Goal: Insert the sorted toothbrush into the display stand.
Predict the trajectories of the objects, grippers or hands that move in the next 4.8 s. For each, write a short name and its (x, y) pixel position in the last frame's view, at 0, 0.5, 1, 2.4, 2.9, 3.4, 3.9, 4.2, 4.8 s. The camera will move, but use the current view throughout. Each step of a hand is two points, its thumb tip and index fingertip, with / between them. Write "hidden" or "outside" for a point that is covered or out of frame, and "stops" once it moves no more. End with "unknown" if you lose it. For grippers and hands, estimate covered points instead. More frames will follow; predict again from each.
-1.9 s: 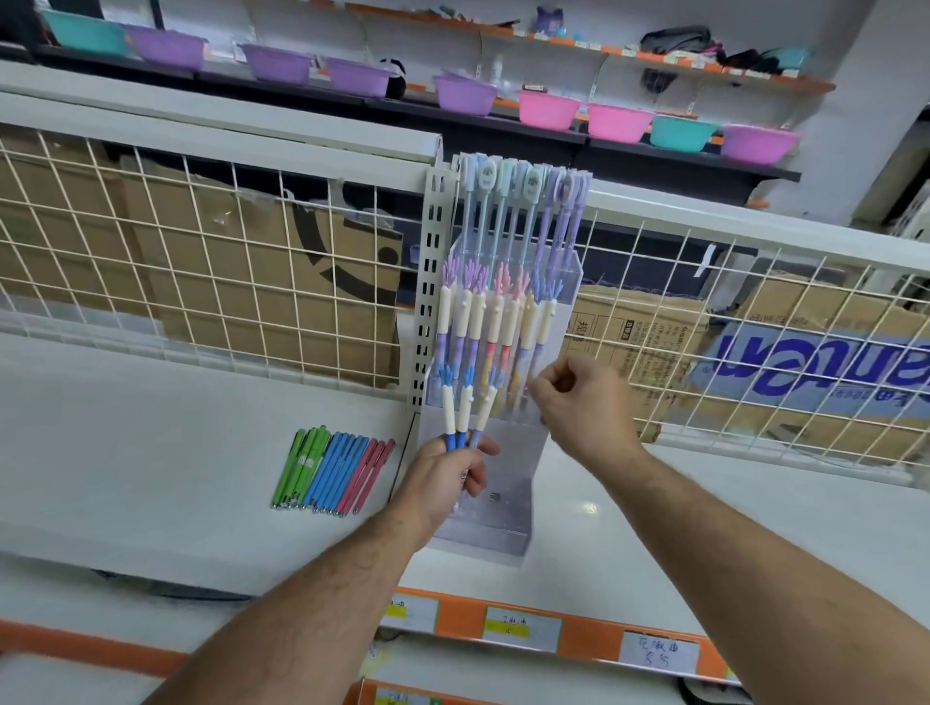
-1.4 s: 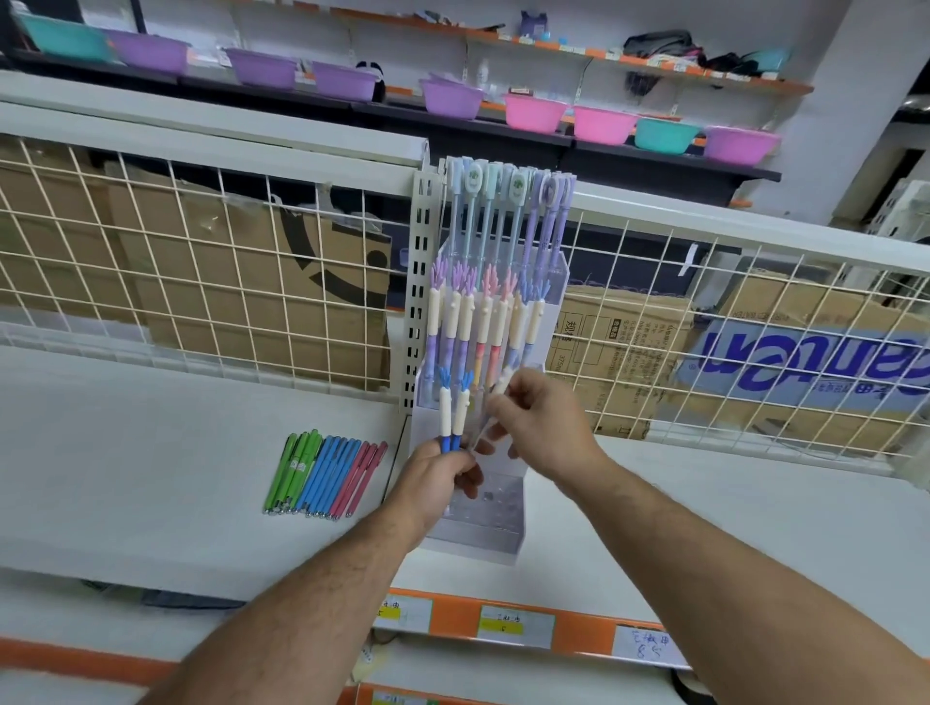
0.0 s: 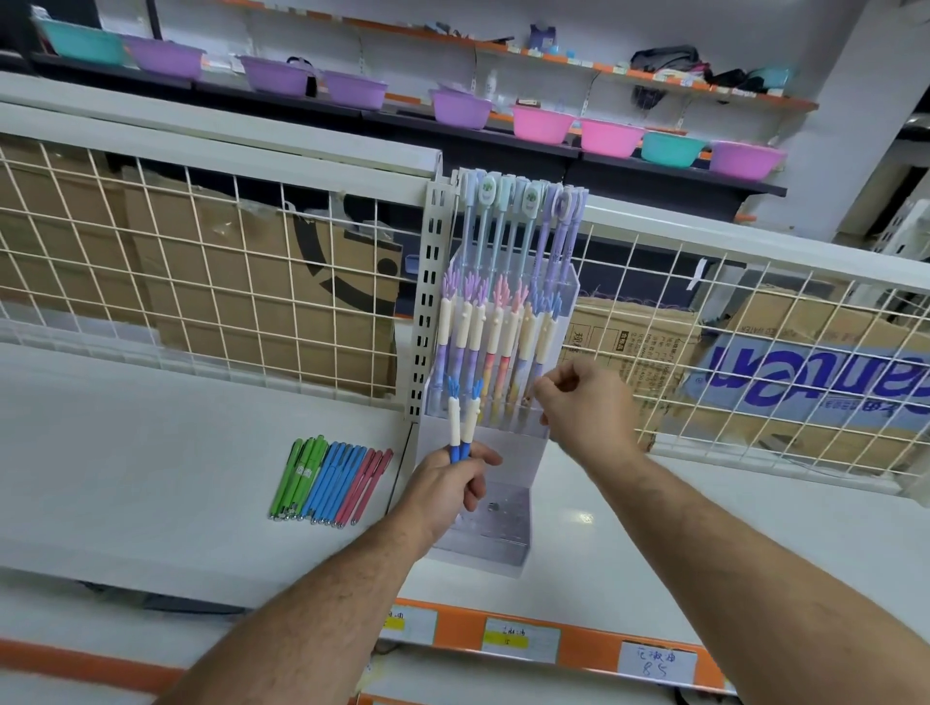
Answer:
blue pen with cream grip: (468, 429) (502, 412) (594, 328) (559, 349) (559, 349) (559, 349) hidden hidden hidden
blue pen with cream grip: (453, 432) (462, 435) (467, 435) (478, 435) (580, 369) (586, 336) (558, 355) stops
left hand: (475, 464)/(498, 462) (478, 477)/(501, 465) (477, 480)/(504, 464) (504, 462)/(511, 459) (510, 520)/(497, 479) (507, 520)/(497, 476) (515, 545)/(500, 481) (522, 549)/(507, 483) (524, 529)/(507, 482)
right hand: (544, 381)/(544, 390) (503, 417)/(510, 426) (599, 320)/(603, 335) (475, 445)/(483, 450) (575, 373)/(584, 390) (582, 328)/(585, 342) (559, 354)/(564, 368) (560, 353)/(563, 364) (566, 398)/(567, 406)

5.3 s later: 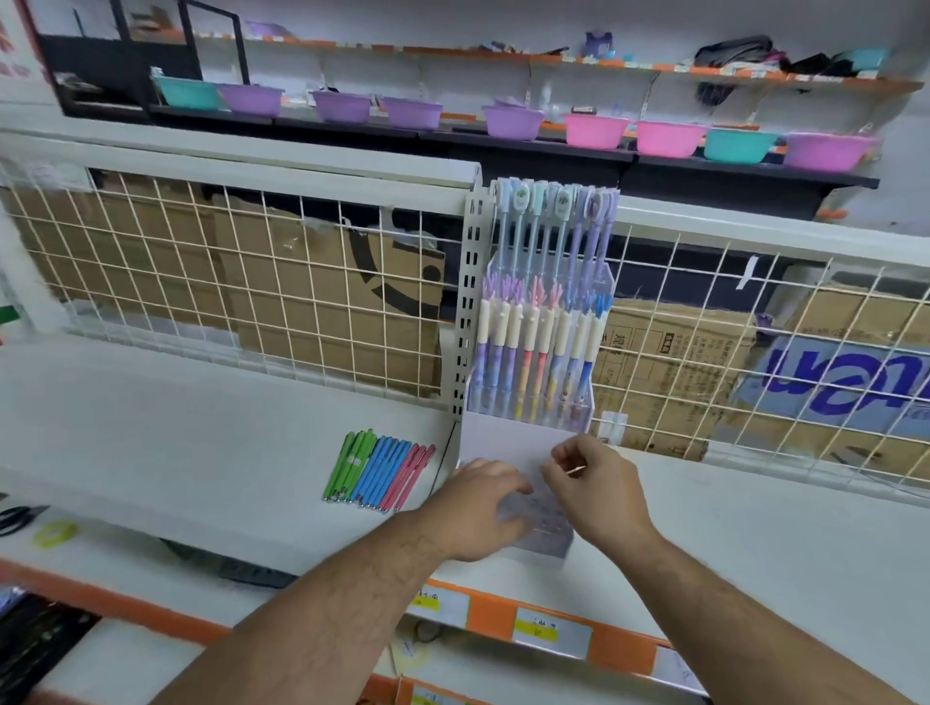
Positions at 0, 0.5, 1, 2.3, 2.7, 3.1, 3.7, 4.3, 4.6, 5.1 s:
green pen: hidden hidden hidden (315, 429) (395, 462) (475, 456) (453, 444) (448, 442) (444, 454) (437, 457)
green pen: hidden hidden hidden (335, 429) (421, 455) (412, 468) (412, 468) (414, 469) stops
left hand: (530, 520)/(532, 486) (355, 457)/(351, 455) (330, 466)/(325, 467) (327, 452)/(328, 451) (417, 477)/(425, 483) (418, 484)/(424, 484) stops
right hand: (550, 466)/(554, 465) (442, 470)/(441, 465) (401, 469)/(396, 469) (416, 488)/(405, 497) (425, 470)/(427, 483) (504, 441)/(511, 457) (479, 431)/(479, 441) (478, 433)/(479, 442) (473, 448)/(475, 461) (462, 459)/(471, 474)

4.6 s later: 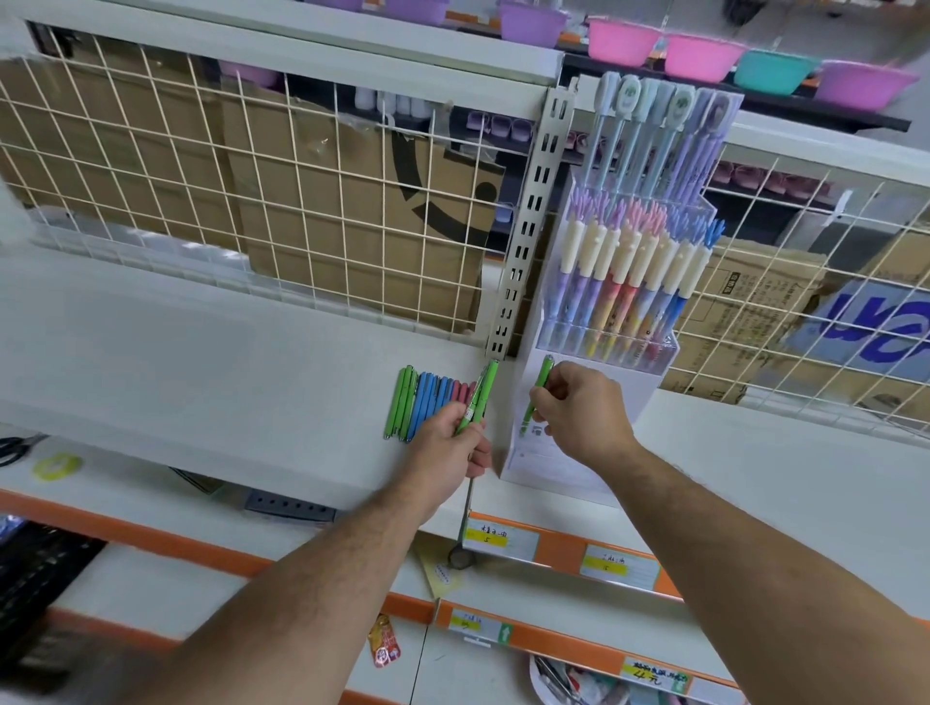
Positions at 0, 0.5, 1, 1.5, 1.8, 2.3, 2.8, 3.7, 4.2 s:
green pen: (482, 398) (490, 400) (523, 401) (545, 391) (533, 408) stops
green pen: (472, 406) (480, 404) (481, 406) (477, 397) (477, 400) (480, 412) (484, 413) (524, 394) (540, 402)
left hand: (476, 424)/(483, 428) (481, 427)/(486, 430) (484, 424)/(500, 427) (477, 410)/(498, 403) (473, 415)/(496, 413) (474, 439)/(486, 443) (485, 430)/(501, 430) (473, 448)/(489, 428) (444, 454)/(438, 404)
right hand: (539, 388)/(544, 401) (529, 399)/(540, 414) (530, 397)/(533, 414) (550, 387)/(553, 404) (544, 407)/(542, 420) (540, 406)/(539, 416) (536, 413)/(535, 416) (536, 391)/(537, 401) (550, 389)/(554, 403)

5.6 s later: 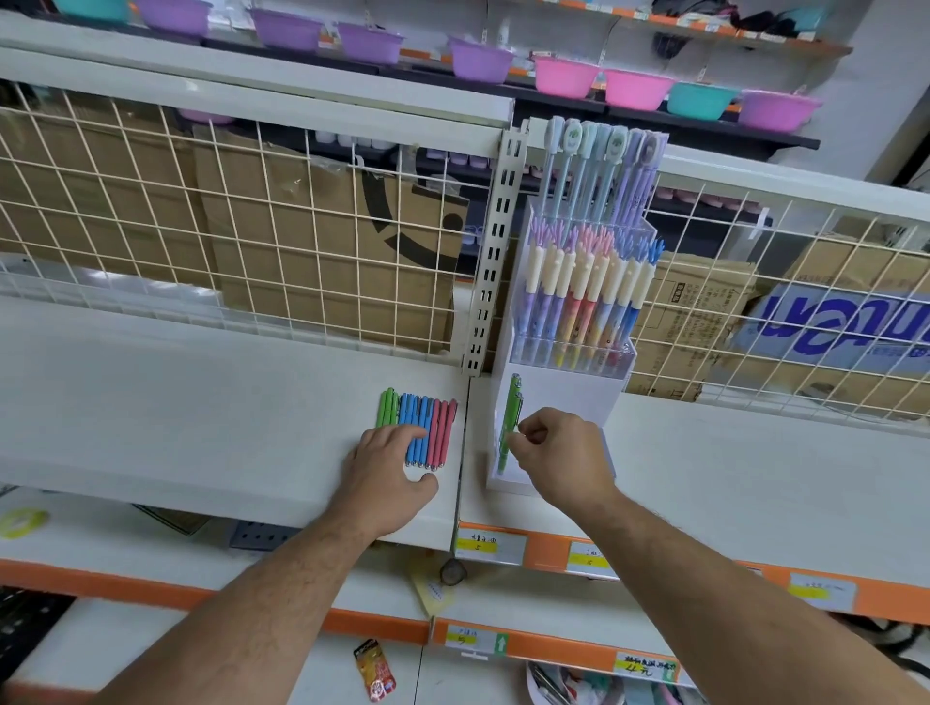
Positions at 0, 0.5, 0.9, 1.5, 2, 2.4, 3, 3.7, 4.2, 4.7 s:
green pen: (395, 413) (395, 413) (395, 413) (378, 396) (356, 385) (366, 381) (467, 438) (577, 407) (552, 391) (527, 406)
green pen: (388, 410) (388, 410) (388, 410) (372, 394) (351, 387) (356, 383) (454, 439) (467, 426) stops
green pen: (381, 411) (381, 411) (381, 411) (364, 389) (343, 387) (345, 381) (451, 436) (457, 417) stops
left hand: (430, 473)/(424, 428) (382, 430)/(366, 418) (383, 425)/(366, 417) (366, 428)/(368, 424) (344, 421)/(356, 420) (359, 416)/(373, 402) (455, 462)/(471, 447) (447, 439)/(464, 446) (449, 439)/(471, 433) (446, 442)/(467, 435)
right hand: (515, 429)/(519, 432) (448, 421)/(446, 429) (420, 431)/(415, 427) (404, 441)/(403, 445) (396, 468)/(399, 476) (394, 469)/(394, 476) (460, 440)/(458, 446) (567, 409)/(576, 414) (549, 398)/(552, 401) (526, 409)/(530, 414)

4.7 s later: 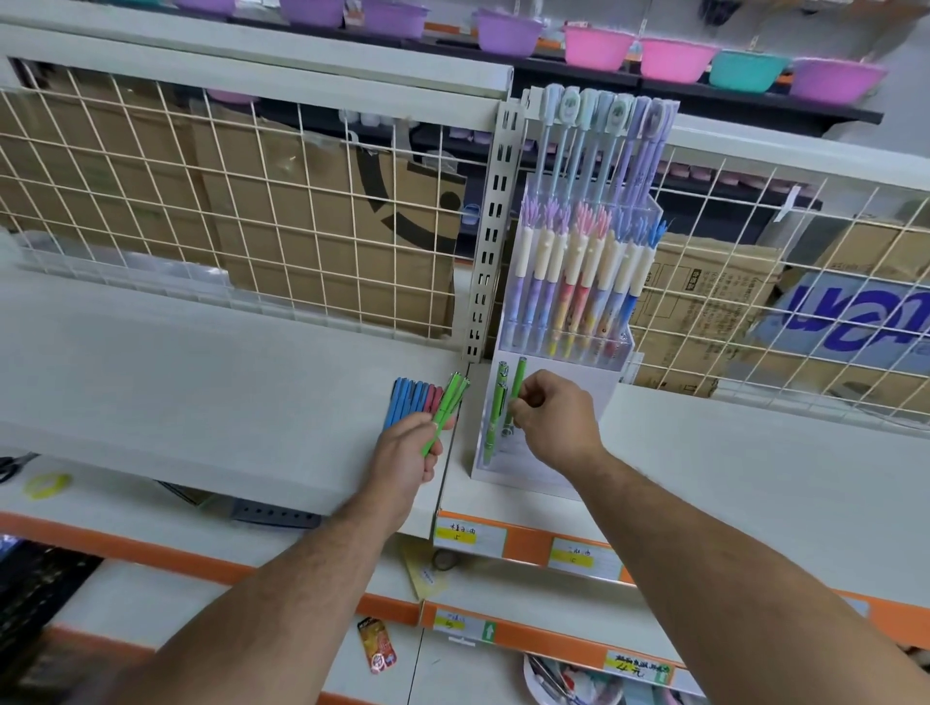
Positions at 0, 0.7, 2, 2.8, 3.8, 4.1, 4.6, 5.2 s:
green pen: (446, 410) (446, 414) (536, 394) (509, 413) stops
green pen: (442, 406) (421, 402) (436, 415) (439, 420) (475, 430) (503, 427) (534, 400) (520, 401)
left hand: (432, 429)/(453, 423) (436, 436)/(441, 433) (445, 436)/(458, 427) (448, 441)/(458, 440) (474, 459)/(483, 464) (468, 459)/(473, 436) (420, 449)/(384, 395) (421, 453)/(393, 401)
right hand: (516, 398)/(519, 404) (514, 406)/(514, 409) (535, 383)/(539, 401) (506, 409)/(516, 426) (471, 442)/(482, 448) (500, 415)/(510, 437) (530, 383)/(541, 406) (516, 388)/(526, 409)

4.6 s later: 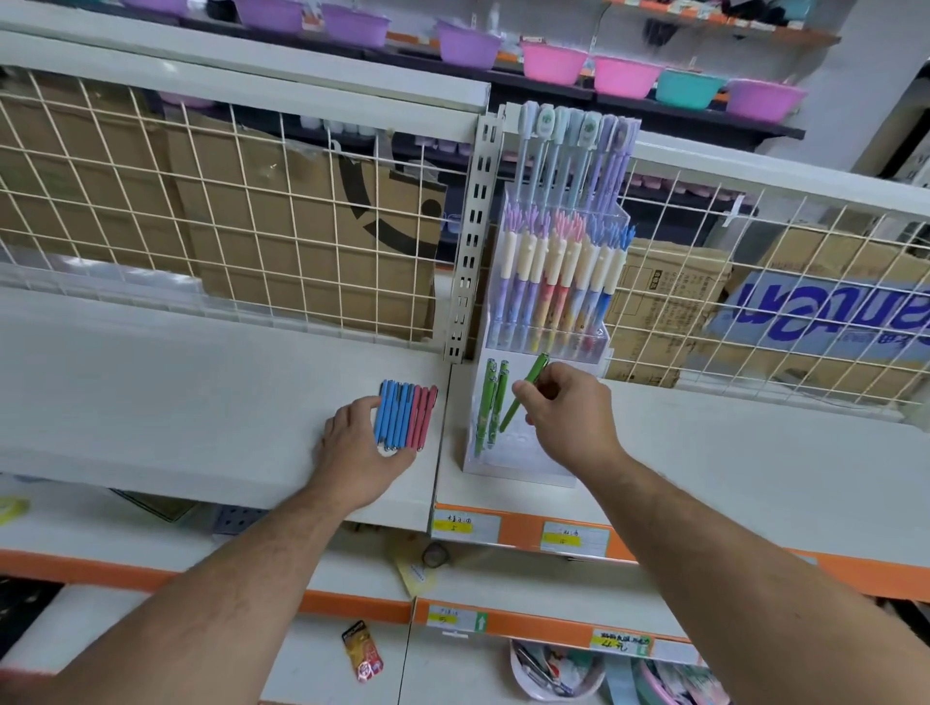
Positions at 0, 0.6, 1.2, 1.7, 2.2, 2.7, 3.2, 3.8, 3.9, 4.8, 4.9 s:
green pen: (523, 392) (510, 394) (499, 419) (500, 419) (500, 419) (498, 422) (500, 420) stops
bunch of blue pens: (388, 413) (388, 413) (388, 413) (388, 413) (388, 413) (388, 413) (388, 413) (388, 413) (388, 413) (366, 395) (366, 399)
left hand: (413, 447)/(374, 397) (413, 451)/(383, 402) (415, 460)/(392, 416) (417, 461)/(393, 418) (416, 461)/(392, 418) (416, 460)/(393, 418) (417, 461)/(394, 419) (373, 429)/(357, 404) (372, 423)/(357, 401) (348, 431)/(348, 413) (345, 437)/(347, 420)
right hand: (519, 377)/(529, 398) (505, 382)/(516, 402) (496, 407)/(507, 424) (496, 414)/(504, 427) (493, 418)/(502, 431) (496, 416)/(503, 427) (499, 425)/(514, 437) (400, 448)/(403, 427) (400, 441)/(400, 426) (411, 424)/(410, 431) (411, 426)/(410, 433)

